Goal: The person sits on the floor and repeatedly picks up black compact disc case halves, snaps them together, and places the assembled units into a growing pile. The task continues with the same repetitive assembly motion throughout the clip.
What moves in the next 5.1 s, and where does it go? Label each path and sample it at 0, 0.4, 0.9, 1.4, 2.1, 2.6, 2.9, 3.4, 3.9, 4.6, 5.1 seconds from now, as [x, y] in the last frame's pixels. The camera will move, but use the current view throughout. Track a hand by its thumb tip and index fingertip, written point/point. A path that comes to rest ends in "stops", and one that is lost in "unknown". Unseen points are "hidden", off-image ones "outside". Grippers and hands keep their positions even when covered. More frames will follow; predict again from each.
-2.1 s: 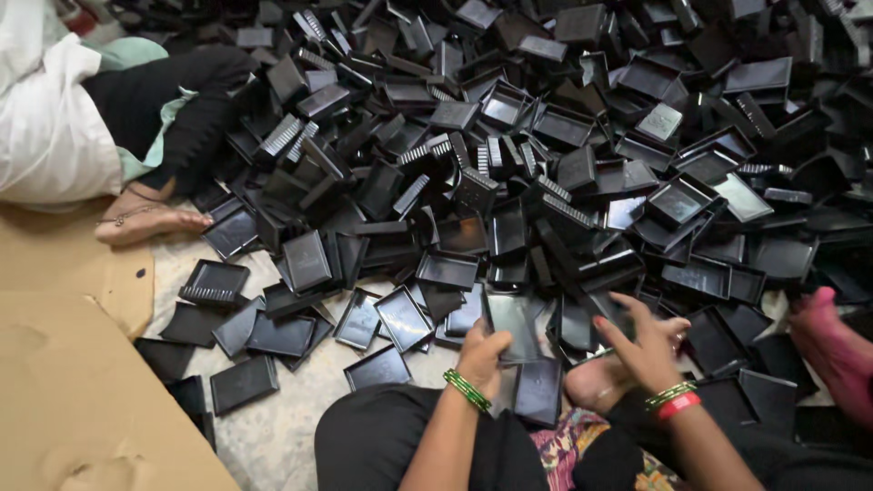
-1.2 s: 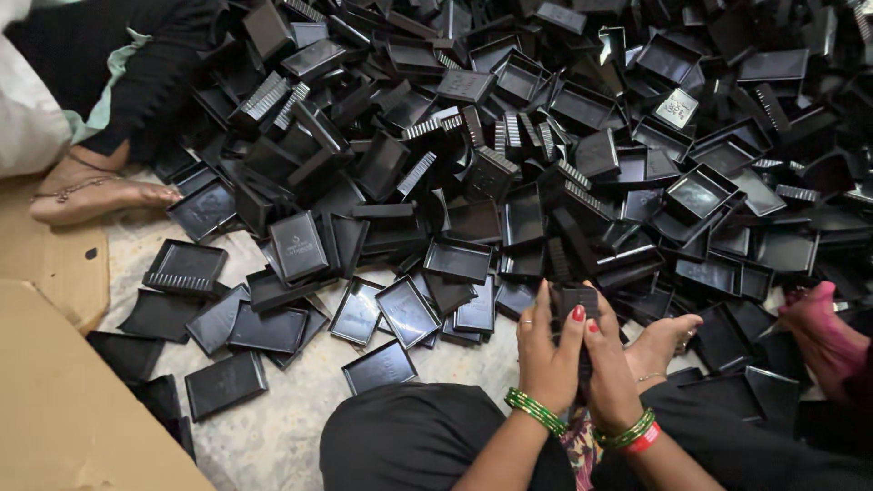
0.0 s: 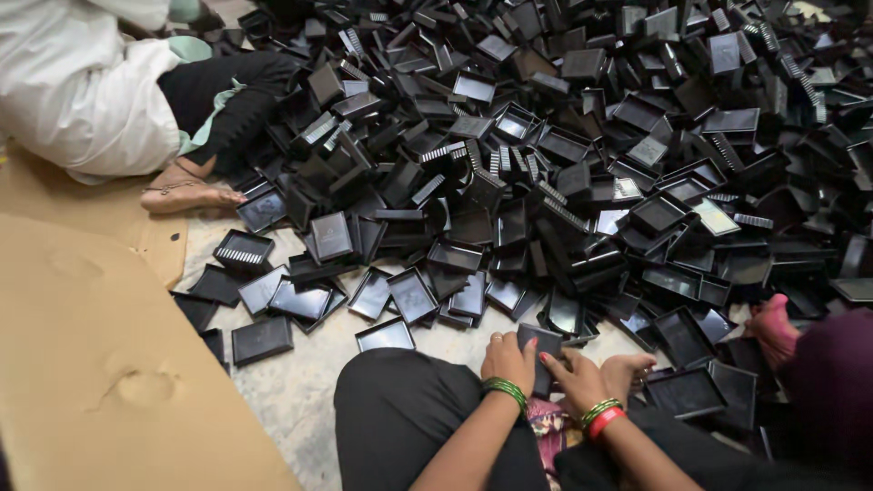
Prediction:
black plastic case half: [537, 357] [543, 303] [543, 303] [543, 303] [543, 303] [543, 303] [543, 303] [543, 303] [543, 303] hidden hidden
black plastic case half: [454, 256] [461, 255] [521, 272] [529, 293] [536, 282] [540, 329] [529, 353] [537, 356] stops
black plastic case half: [563, 312] [562, 321] [570, 334] [542, 316] [544, 322] hidden hidden hidden hidden hidden hidden
black plastic case half: [509, 224] [509, 224] [509, 224] [509, 224] [509, 224] [509, 224] [509, 224] [507, 242] [446, 350] [506, 305] [518, 294]
black plastic case half: hidden hidden hidden hidden hidden hidden [578, 337] [567, 358] [557, 329] [518, 327] [531, 312]
left hand: [536, 339]/[515, 338] [475, 293]/[460, 263] [482, 274]/[496, 273] [537, 315]/[541, 308] [541, 310]/[545, 304] [542, 336]/[524, 345] [514, 294]/[502, 273] [506, 264]/[497, 248] [453, 342]/[433, 322] [500, 293]/[505, 290] [515, 296]/[521, 300]
right hand: [535, 349]/[537, 352] [543, 323]/[578, 312] [577, 356]/[579, 309] [542, 309]/[549, 281] [551, 311]/[539, 294] [557, 325]/[559, 336] [547, 347]/[554, 344] [573, 382]/[566, 332] [556, 323]/[564, 305] [541, 312]/[528, 307] [525, 328]/[538, 292]

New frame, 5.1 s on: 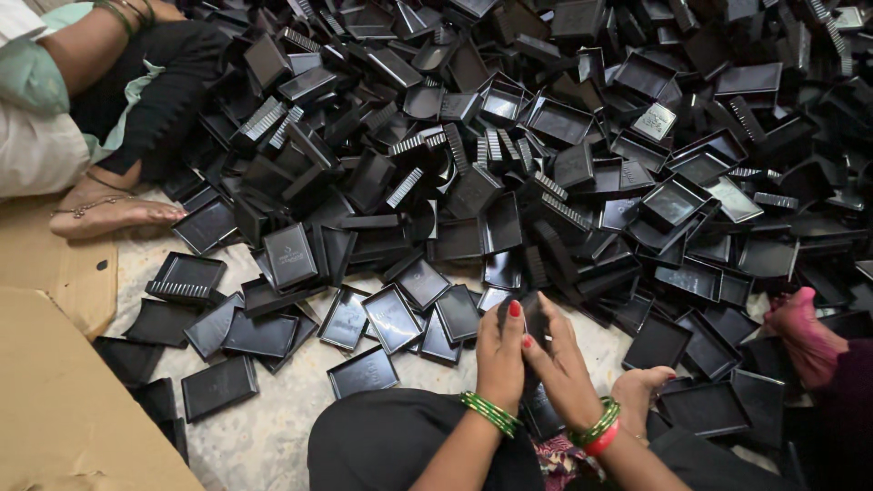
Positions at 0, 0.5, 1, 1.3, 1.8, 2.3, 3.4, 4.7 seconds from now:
black plastic case half: [518, 327] [532, 347] [536, 341] [557, 362] [551, 391] [551, 391] [551, 391] hidden
black plastic case half: [533, 322] [542, 344] [547, 338] hidden hidden hidden hidden hidden
black plastic case half: [458, 314] [458, 314] [458, 314] [458, 314] [461, 302] [462, 286] [548, 318] [548, 383]
black plastic case half: [656, 344] [656, 344] [656, 344] [656, 344] [656, 344] [674, 331] [569, 312] hidden
black plastic case half: [438, 340] [438, 340] [438, 340] [438, 340] [443, 342] [449, 345] [442, 340] [450, 321]
left hand: [514, 307]/[520, 305] [507, 306]/[523, 303] [535, 315]/[533, 313] [551, 348]/[537, 341] [486, 310]/[438, 293] [451, 289]/[448, 289] [564, 316]/[543, 285] [473, 330]/[431, 314]
right hand: [527, 342]/[540, 297] [540, 343]/[541, 291] [556, 323]/[553, 287] [574, 314]/[578, 333] [571, 317]/[580, 317] [641, 323]/[687, 294] [576, 312]/[575, 267] [567, 358]/[567, 342]

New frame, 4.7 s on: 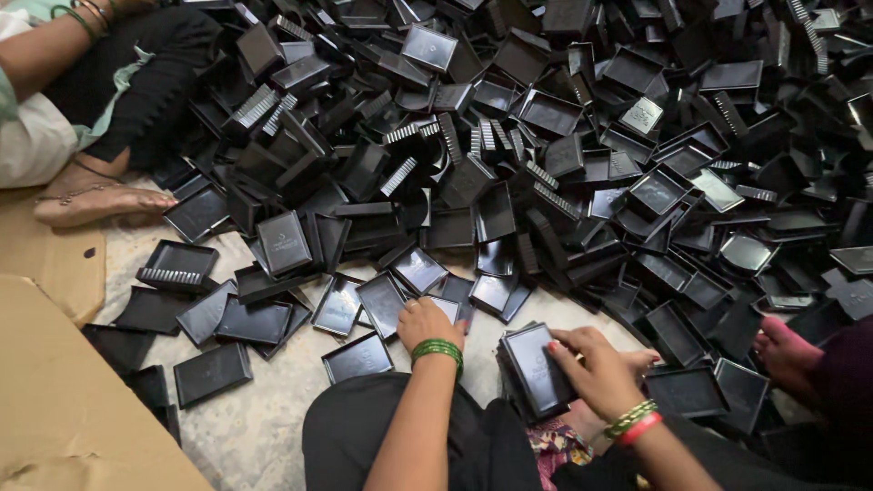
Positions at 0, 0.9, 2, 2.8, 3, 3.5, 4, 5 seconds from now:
black plastic case: hidden hidden hidden [536, 383] [541, 371] [427, 334] hidden hidden
black plastic case half: [539, 367] [541, 386] [541, 386] hidden hidden hidden hidden hidden
black plastic case half: [442, 311] [509, 287] [511, 298] [535, 353] [542, 342] [439, 309] hidden hidden
black plastic case half: hidden [540, 272] [535, 299] hidden hidden hidden hidden hidden
left hand: [465, 320]/[423, 304] [506, 275]/[505, 262] [508, 273]/[507, 274] [527, 339]/[483, 342] [532, 327]/[514, 339] [421, 328]/[395, 264] outside [452, 285]/[452, 270]
right hand: [556, 345]/[556, 330] [563, 254]/[537, 249] [532, 309]/[538, 277] [544, 351]/[525, 347] [555, 330]/[527, 341] [482, 308]/[444, 241] outside [500, 292]/[500, 267]

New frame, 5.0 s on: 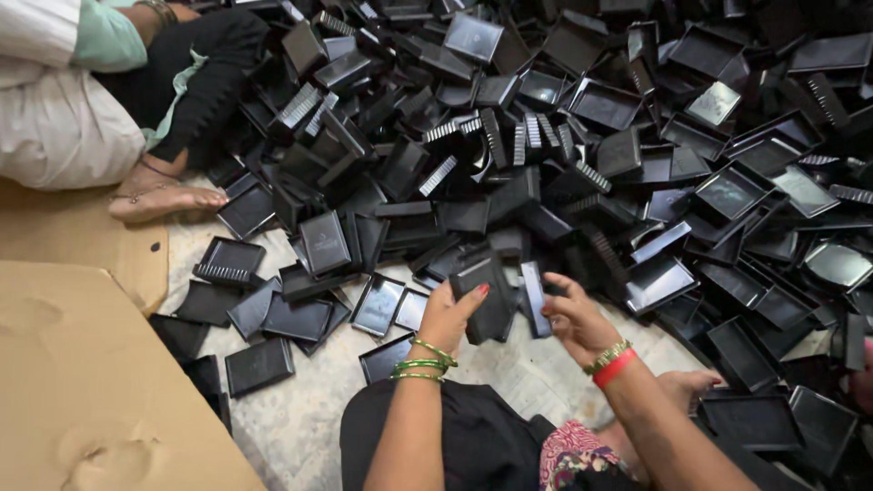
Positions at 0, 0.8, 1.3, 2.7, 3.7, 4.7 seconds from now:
black plastic case half: [483, 293] [504, 310] [502, 314] [585, 386] [585, 386] hidden
black plastic case half: hidden hidden hidden [574, 272] [529, 263] [511, 284]
black plastic case half: hidden hidden hidden [497, 302] [501, 292] [509, 283]
left hand: [489, 284]/[489, 268] [498, 286]/[525, 290] [490, 293]/[518, 297] [495, 306]/[477, 298] [485, 254]/[508, 256] [501, 268]/[527, 270]
right hand: [539, 294]/[540, 265] [522, 305]/[523, 267] [514, 304]/[509, 270] [555, 280]/[583, 250] [558, 257]/[544, 244] [515, 294]/[520, 257]

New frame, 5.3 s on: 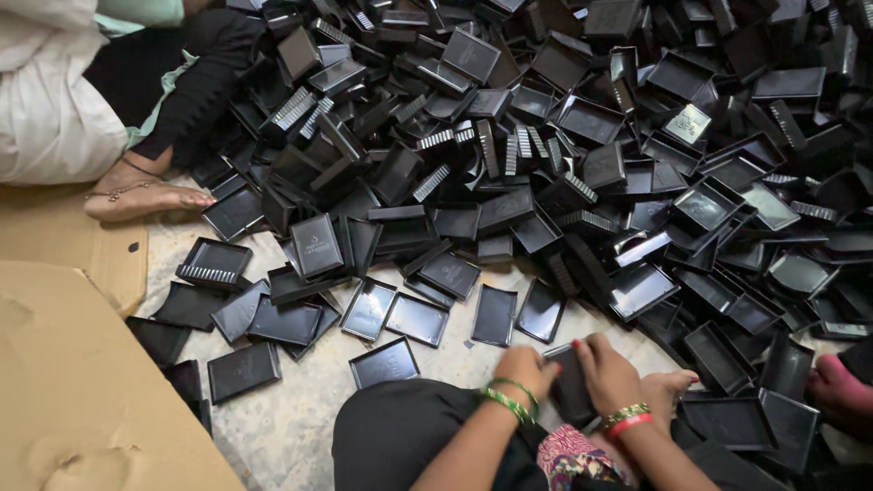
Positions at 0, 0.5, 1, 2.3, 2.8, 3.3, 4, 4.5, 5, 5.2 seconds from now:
black plastic case half: [494, 315] [496, 285] [521, 305] [525, 324] [571, 385] [557, 385] stops
black plastic case half: hidden [569, 260] [546, 317] [543, 324] hidden hidden hidden hidden hidden hidden
black plastic case half: [540, 311] [540, 311] [540, 311] [540, 311] [540, 311] [540, 311] [524, 288] [485, 293] [515, 274] [550, 294]
black plastic case half: hidden hidden hidden hidden [634, 299] [621, 299] [626, 337] [599, 347] stops
black plastic case half: hidden hidden hidden hidden hidden hidden hidden [641, 271] [572, 279] [563, 290]
left hand: [563, 364]/[538, 359] [505, 324]/[475, 277] [548, 333]/[521, 281] [499, 283]/[507, 305] [568, 371]/[519, 368] [531, 306]/[492, 314] [525, 284]/[502, 271] [481, 295]/[505, 279] [510, 256]/[525, 266] [556, 283]/[561, 281]
right hand: [577, 340]/[584, 345] [561, 262]/[575, 245] [553, 283]/[529, 283] [543, 289]/[523, 284] [567, 344]/[576, 332] [595, 291]/[616, 272] [648, 287]/[658, 273] [633, 259]/[683, 246] [593, 267]/[587, 248] [567, 282]/[554, 264]

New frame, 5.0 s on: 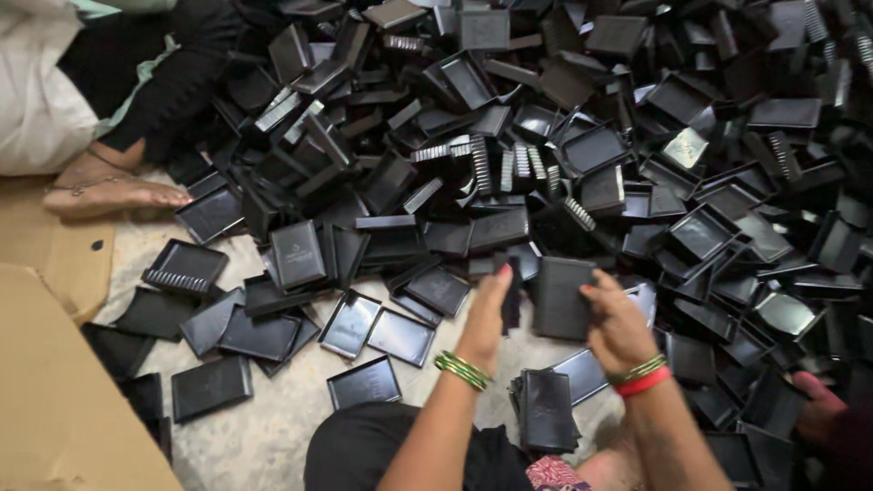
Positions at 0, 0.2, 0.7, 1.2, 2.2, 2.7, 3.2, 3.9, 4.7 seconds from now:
black plastic case half: [509, 293] [543, 316] [541, 322] [541, 308] [549, 398] [556, 409] stops
black plastic case half: [565, 297] [556, 309] [554, 325] [551, 308] hidden hidden hidden hidden hidden
black plastic case half: hidden [703, 233] [703, 233] [703, 233] [703, 233] [700, 233] [593, 203] [549, 267] [551, 318]
black plastic case half: hidden hidden hidden hidden hidden [501, 239] [501, 239] [501, 291] [537, 320]
left hand: [503, 272]/[517, 283] [549, 303]/[554, 300] [539, 306]/[529, 298] [536, 311]/[532, 293] [548, 374]/[514, 384] [537, 322]/[506, 328] [504, 273]/[491, 289] [490, 260]/[515, 267] [525, 292]/[534, 284]
right hand: [586, 286]/[581, 266] [560, 302]/[547, 281] [557, 315]/[552, 280] [555, 320]/[551, 287] [559, 384]/[566, 394] [662, 232]/[749, 237] [610, 209]/[622, 188] [569, 276]/[585, 272] [542, 333]/[555, 275]

